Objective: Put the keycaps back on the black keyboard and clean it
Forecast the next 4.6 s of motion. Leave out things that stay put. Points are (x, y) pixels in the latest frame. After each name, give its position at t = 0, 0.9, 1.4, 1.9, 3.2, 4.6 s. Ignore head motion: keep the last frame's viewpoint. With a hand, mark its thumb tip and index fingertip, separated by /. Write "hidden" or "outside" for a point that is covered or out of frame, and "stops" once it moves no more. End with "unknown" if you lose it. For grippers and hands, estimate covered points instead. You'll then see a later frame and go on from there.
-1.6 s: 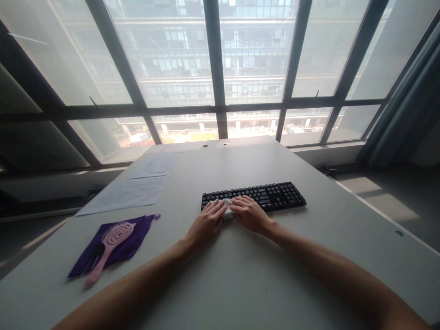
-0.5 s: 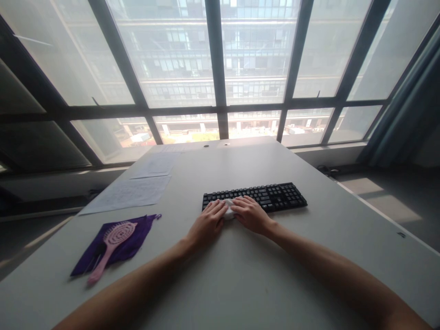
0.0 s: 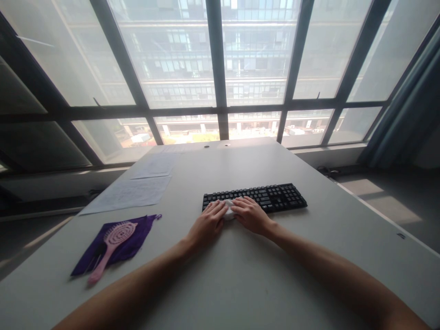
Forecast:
white cleaning wipe: (229, 209) (229, 210) (229, 210) (229, 210) (237, 200) (234, 201)
left hand: (222, 219)/(230, 206) (222, 219)/(230, 206) (222, 219)/(231, 207) (224, 217)/(231, 208) (239, 211)/(240, 199) (238, 214)/(235, 198)
right hand: (235, 214)/(229, 211) (235, 214)/(229, 210) (235, 214)/(229, 211) (235, 215)/(229, 211) (240, 205)/(238, 197) (238, 209)/(234, 199)

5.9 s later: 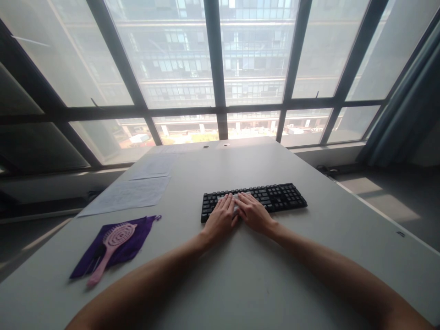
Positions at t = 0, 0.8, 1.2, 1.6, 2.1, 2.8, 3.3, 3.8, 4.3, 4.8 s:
white cleaning wipe: (234, 201) (236, 202) (237, 201) (235, 199) (232, 195) (227, 195) (230, 195) (230, 196) (230, 199) (239, 196)
left hand: (238, 214)/(236, 199) (234, 213)/(240, 202) (238, 213)/(236, 199) (238, 211)/(233, 198) (239, 214)/(238, 200) (238, 210)/(228, 194) (243, 218)/(237, 199) (244, 218)/(234, 199) (247, 224)/(242, 203) (243, 216)/(242, 203)
right hand: (238, 210)/(233, 200) (238, 209)/(235, 201) (239, 207)/(237, 199) (239, 206)/(237, 202) (240, 203)/(242, 196) (236, 207)/(238, 196) (239, 203)/(240, 201) (239, 204)/(236, 194) (238, 207)/(233, 200) (242, 201)/(242, 199)

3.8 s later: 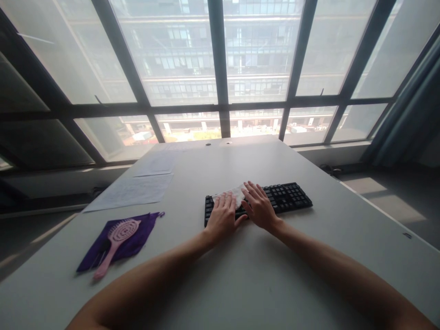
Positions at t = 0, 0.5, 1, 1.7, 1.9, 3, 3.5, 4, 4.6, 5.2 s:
white cleaning wipe: (232, 194) (233, 197) (242, 194) (246, 196) (246, 194) (244, 197) (244, 197) (247, 196) (254, 193) (252, 194)
left hand: (247, 216)/(237, 197) (249, 222)/(244, 201) (245, 214)/(244, 201) (238, 208)/(241, 199) (239, 209)/(240, 200) (240, 209)/(243, 201) (241, 209)/(244, 199) (241, 209)/(243, 207) (241, 209)/(243, 203) (240, 209)/(241, 199)
right hand: (242, 202)/(239, 192) (241, 205)/(236, 198) (245, 199)/(245, 198) (240, 207)/(236, 198) (245, 201)/(245, 193) (242, 204)/(238, 195) (244, 206)/(238, 195) (243, 205)/(239, 195) (243, 201)/(248, 190) (242, 202)/(247, 191)

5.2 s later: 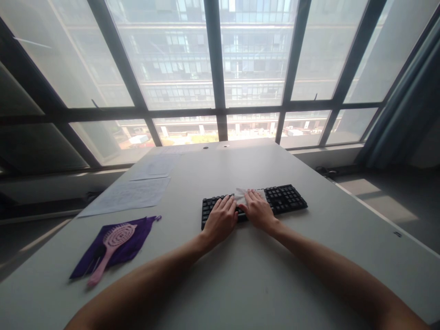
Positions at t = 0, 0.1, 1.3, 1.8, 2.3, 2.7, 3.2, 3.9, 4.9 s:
left hand: (237, 212)/(238, 202) (239, 213)/(239, 202) (238, 213)/(240, 203) (238, 212)/(240, 200) (238, 212)/(239, 202) (236, 211)/(239, 202) (236, 211)/(239, 202) (241, 211)/(244, 204) (244, 219)/(250, 209)
right hand: (239, 204)/(244, 193) (242, 201)/(249, 191) (240, 205)/(245, 193) (234, 212)/(231, 201) (240, 204)/(243, 194) (236, 210)/(237, 197) (241, 207)/(242, 194) (234, 221)/(232, 216) (248, 215)/(246, 201)

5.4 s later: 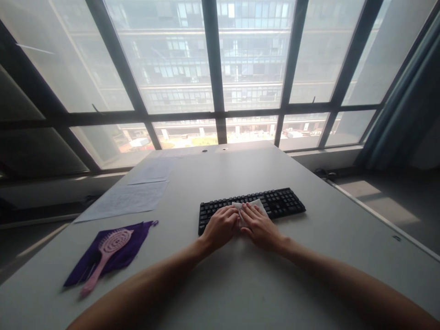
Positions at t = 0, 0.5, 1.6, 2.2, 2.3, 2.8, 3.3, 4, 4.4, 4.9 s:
white cleaning wipe: (248, 209) (249, 210) (255, 210) (254, 209) (261, 207) (254, 210) (264, 206) (255, 209) (264, 206) (255, 210)
right hand: (241, 229)/(239, 210) (245, 221)/(248, 204) (243, 231)/(241, 209) (246, 223)/(247, 206) (249, 218)/(252, 203) (241, 235)/(238, 212) (251, 216)/(256, 202) (244, 227)/(245, 208) (249, 219)/(255, 203) (244, 232)/(242, 209)

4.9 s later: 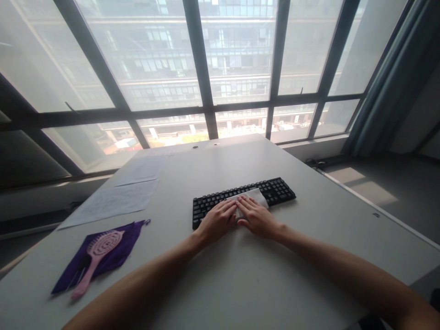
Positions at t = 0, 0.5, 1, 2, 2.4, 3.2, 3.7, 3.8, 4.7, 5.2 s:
white cleaning wipe: (247, 201) (254, 197) (260, 193) (248, 198) (257, 191) (248, 199) (247, 198) (247, 198) (263, 189) (261, 189)
left hand: (235, 215)/(242, 206) (238, 219)/(242, 205) (236, 217)/(242, 207) (236, 216)/(240, 202) (236, 216)/(240, 206) (235, 214)/(240, 199) (237, 218)/(243, 206) (237, 218)/(243, 206) (266, 197)/(265, 189) (269, 202)/(266, 190)

